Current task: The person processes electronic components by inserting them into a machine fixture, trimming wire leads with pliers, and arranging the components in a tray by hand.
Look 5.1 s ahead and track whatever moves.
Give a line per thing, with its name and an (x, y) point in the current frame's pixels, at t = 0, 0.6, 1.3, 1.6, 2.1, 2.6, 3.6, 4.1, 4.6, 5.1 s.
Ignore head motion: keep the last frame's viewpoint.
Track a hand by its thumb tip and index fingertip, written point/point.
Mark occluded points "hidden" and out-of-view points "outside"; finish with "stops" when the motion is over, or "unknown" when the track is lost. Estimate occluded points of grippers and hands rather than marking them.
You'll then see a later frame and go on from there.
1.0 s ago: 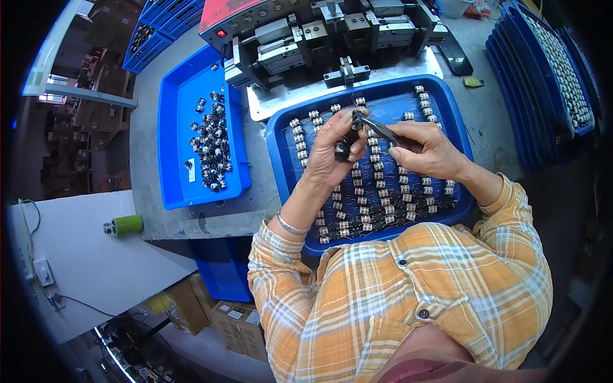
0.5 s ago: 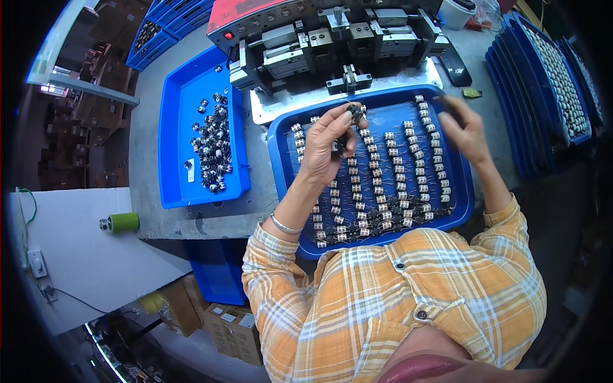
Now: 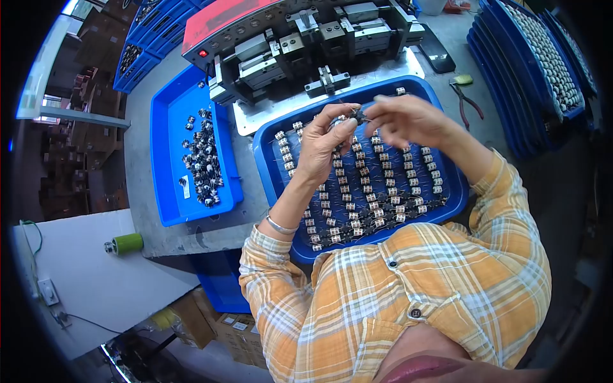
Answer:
small coil component with wire leads: (357, 116) (343, 77) (338, 62) (336, 65) (333, 70) (336, 71) (333, 70) (330, 71) stops
handful of dark coil components: (337, 137) (313, 125) (312, 108) (315, 110) (322, 100) hidden hidden (302, 141) (297, 138) (306, 84)
small coil component with wire leads: (392, 117) (392, 117) (392, 117) (392, 117) (392, 117) (392, 117) (392, 117) (392, 115) (389, 108) (376, 100)
left hand: (350, 122)/(354, 108) (310, 96)/(323, 99) (309, 80)/(317, 82) (313, 78)/(318, 79) (324, 76)/(326, 79) (325, 68)/(328, 71) (329, 73)/(327, 64) (298, 111)/(309, 108) (298, 110)/(305, 106) (323, 76)/(315, 68)
right hand: (386, 97)/(372, 117) (351, 69)/(346, 71) (342, 59)/(339, 56) (340, 65)/(337, 58) (342, 70)/(335, 61) (347, 69)/(346, 70) (343, 74)/(337, 63) (395, 110)/(397, 107) (394, 103)/(392, 108) (381, 90)/(375, 104)

